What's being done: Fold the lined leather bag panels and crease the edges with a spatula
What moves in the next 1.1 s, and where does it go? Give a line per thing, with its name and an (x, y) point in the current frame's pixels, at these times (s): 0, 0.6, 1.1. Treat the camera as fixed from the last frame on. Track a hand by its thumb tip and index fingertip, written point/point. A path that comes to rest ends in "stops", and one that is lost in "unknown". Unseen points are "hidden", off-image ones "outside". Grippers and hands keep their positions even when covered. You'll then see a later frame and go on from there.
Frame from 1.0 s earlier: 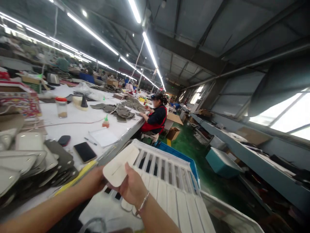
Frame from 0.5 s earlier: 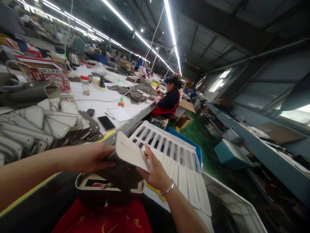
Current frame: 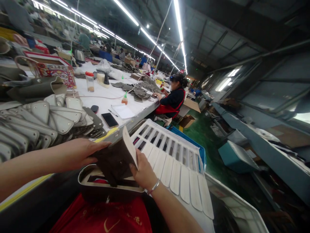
cream oblong lining panel: (130, 146) (124, 149) (116, 156)
olive leather bag body: hidden (109, 174) (110, 183)
right hand: (132, 165)/(136, 149) (127, 175)/(135, 149) (127, 175)/(133, 150)

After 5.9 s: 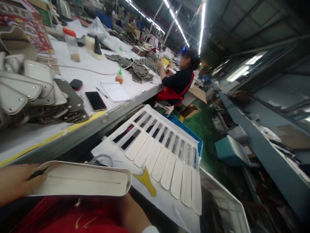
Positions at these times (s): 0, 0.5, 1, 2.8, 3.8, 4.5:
olive leather bag body: (84, 181) (82, 196) (85, 195) (84, 195) stops

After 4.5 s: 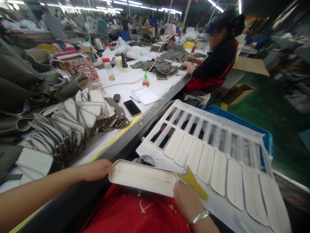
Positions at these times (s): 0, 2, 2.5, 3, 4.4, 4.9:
cream oblong lining panel: (143, 178) (132, 178) (132, 177) (132, 175) (137, 181) (139, 184)
olive leather bag body: (142, 190) (132, 165) (132, 165) (132, 164) (138, 194) (140, 196)
left hand: (117, 168)/(108, 177) (158, 201)/(170, 187) (159, 204)/(168, 190) (158, 206)/(168, 188) (123, 163)/(129, 156) (153, 176)/(161, 181)
right hand: (179, 187)/(175, 191) (177, 184)/(175, 192) (177, 182)/(174, 195) (173, 182)/(175, 193) (172, 186)/(174, 178) (173, 181)/(170, 184)

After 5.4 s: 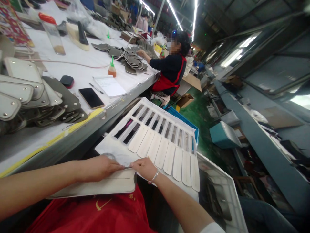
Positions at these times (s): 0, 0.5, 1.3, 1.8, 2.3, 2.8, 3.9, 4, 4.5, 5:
cream oblong lining panel: (94, 186) (99, 188) (92, 181) (92, 181) (102, 184) (86, 184) (86, 175) (85, 175) (97, 174) (97, 173)
olive leather bag body: (94, 195) (99, 194) (90, 192) (91, 193) (100, 198) (92, 173) (93, 164) stops
right hand: (131, 165)/(132, 172) (124, 169)/(121, 166) (98, 166)/(95, 166) (74, 167)/(74, 169) (124, 178)/(123, 168) (128, 194)/(126, 194) (121, 179)/(112, 194) (121, 178)/(111, 193) (114, 178)/(105, 194) (102, 177)/(93, 196)

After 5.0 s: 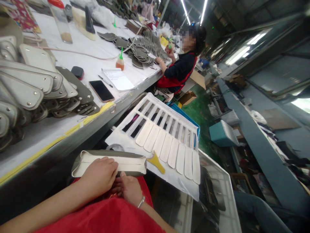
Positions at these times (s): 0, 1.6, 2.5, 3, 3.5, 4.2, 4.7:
cream oblong lining panel: (116, 164) (109, 162) (126, 170) (131, 168) (134, 168) (124, 164) (124, 162)
olive leather bag body: (111, 155) (109, 171) (125, 180) (127, 178) (120, 180) (127, 172) (121, 154)
left hand: (116, 168)/(112, 174) (78, 171)/(75, 172) (104, 173)/(116, 159) (128, 174)/(136, 157) (131, 175)/(137, 156) (146, 159)/(150, 158) (141, 159)/(152, 162)
right hand: (121, 167)/(113, 183) (95, 164)/(82, 184) unknown

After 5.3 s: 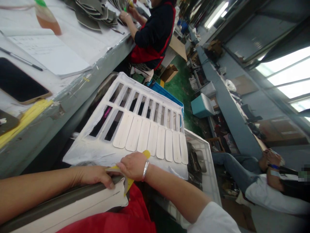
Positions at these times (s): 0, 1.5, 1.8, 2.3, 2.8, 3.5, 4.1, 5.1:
cream oblong lining panel: (75, 212) (63, 230) outside outside outside outside outside outside
olive leather bag body: (68, 200) outside outside (49, 230) (51, 225) (42, 224) (41, 217) (54, 220)
yellow forked spatula: (132, 176) (133, 188) (162, 196) (157, 230) (143, 216) (140, 207) (133, 209) (150, 192)
left hand: (110, 189)/(128, 182) (113, 185)/(116, 175) (129, 190)/(126, 191) (122, 219)/(122, 177) (122, 207)/(127, 179) (117, 203)/(131, 180) (107, 203)/(127, 180) (115, 214)/(119, 182)
right hand: (117, 165)/(124, 166) (123, 172)/(126, 174) (158, 180)/(150, 188) (156, 223)/(148, 212) (139, 216)/(139, 203) (131, 205)/(132, 203) (126, 205)/(125, 196) (142, 195)/(141, 177)

